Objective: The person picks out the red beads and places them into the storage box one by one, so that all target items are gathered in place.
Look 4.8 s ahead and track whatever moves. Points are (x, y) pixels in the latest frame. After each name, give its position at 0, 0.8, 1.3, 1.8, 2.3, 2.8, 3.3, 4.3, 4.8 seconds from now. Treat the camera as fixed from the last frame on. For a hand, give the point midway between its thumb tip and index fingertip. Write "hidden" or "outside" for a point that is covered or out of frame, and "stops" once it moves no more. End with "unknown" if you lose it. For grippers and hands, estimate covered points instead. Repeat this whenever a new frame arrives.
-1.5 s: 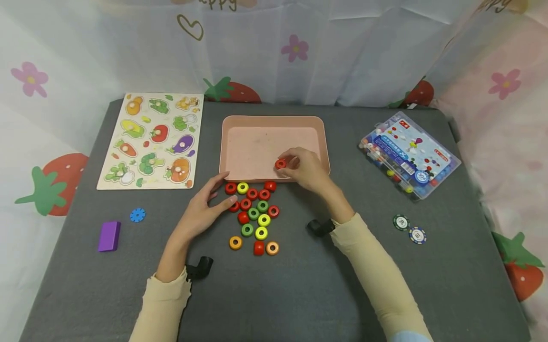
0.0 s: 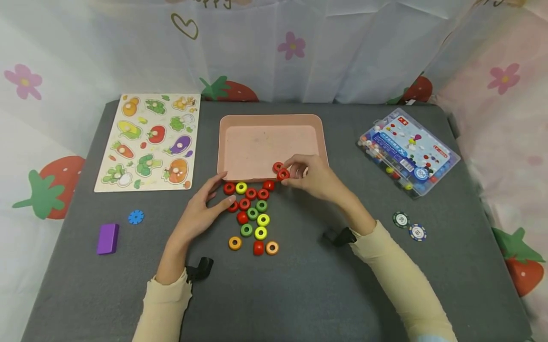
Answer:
red ring bead: (283, 175) (290, 166) stops
red ring bead: (269, 185) (269, 185) (269, 185) (275, 197) (272, 190) (289, 156) (283, 158) stops
right hand: (279, 177) (290, 166) (274, 182) (270, 196) (266, 191) (283, 158) (280, 159) (259, 198) (262, 191)

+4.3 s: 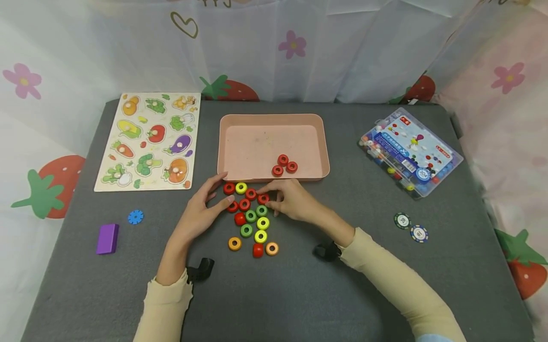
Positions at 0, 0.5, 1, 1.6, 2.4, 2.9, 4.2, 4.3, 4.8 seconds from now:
red ring bead: (263, 199) (267, 191) (286, 166) (281, 155) (278, 147) stops
red ring bead: (251, 194) (251, 194) (251, 194) (251, 194) (251, 194) (251, 194) (270, 163) stops
right hand: (259, 198) (262, 191) (278, 168) (280, 160) (273, 167) (251, 194) (267, 162) (267, 162) (269, 166)

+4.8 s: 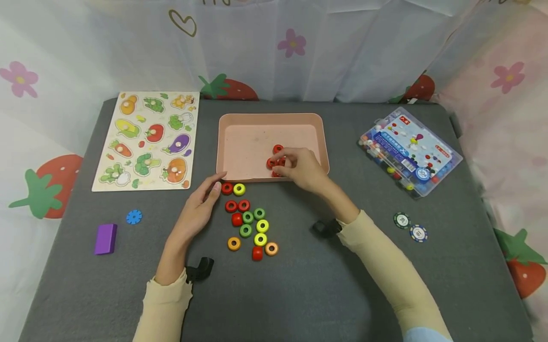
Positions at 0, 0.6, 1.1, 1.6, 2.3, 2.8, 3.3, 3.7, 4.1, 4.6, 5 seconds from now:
red ring bead: (243, 205) (243, 205) (245, 202) (268, 162) (280, 152) stops
red ring bead: (237, 219) (237, 219) (237, 219) (237, 219) (237, 219) (237, 219) (237, 219) (236, 219) (245, 189) (281, 150) (290, 148)
right hand: (269, 166) (248, 199) (244, 200) (266, 164) (276, 154) (265, 165) (237, 212) (233, 218) (239, 188) (276, 154) (285, 148)

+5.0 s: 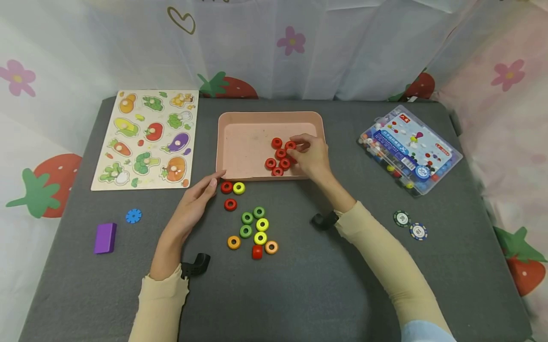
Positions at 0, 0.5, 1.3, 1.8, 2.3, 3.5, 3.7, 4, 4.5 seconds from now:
red ring bead: (226, 187) (226, 187) (226, 187) (237, 199) (248, 173) (269, 154) stops
right hand: (285, 147) (281, 150) (229, 192) (239, 200) (250, 178) (265, 153) (262, 156) (248, 176) (234, 205)

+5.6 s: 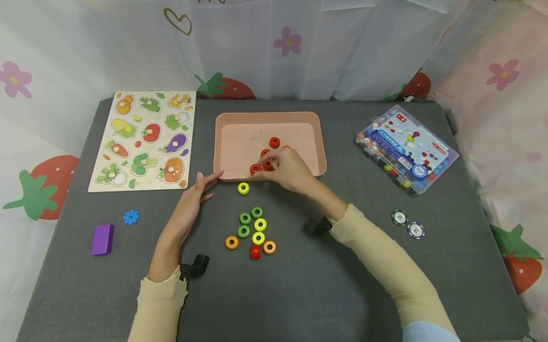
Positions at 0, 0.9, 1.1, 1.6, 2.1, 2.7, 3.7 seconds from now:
red ring bead: (255, 169) hidden hidden (291, 148) (291, 148) (291, 148) hidden
red ring bead: (255, 252) (255, 252) (255, 252) (255, 252) (255, 251) (262, 208) (289, 152)
right hand: (254, 172) (276, 158) (272, 162) (254, 216) (249, 252) (258, 208) (282, 154)

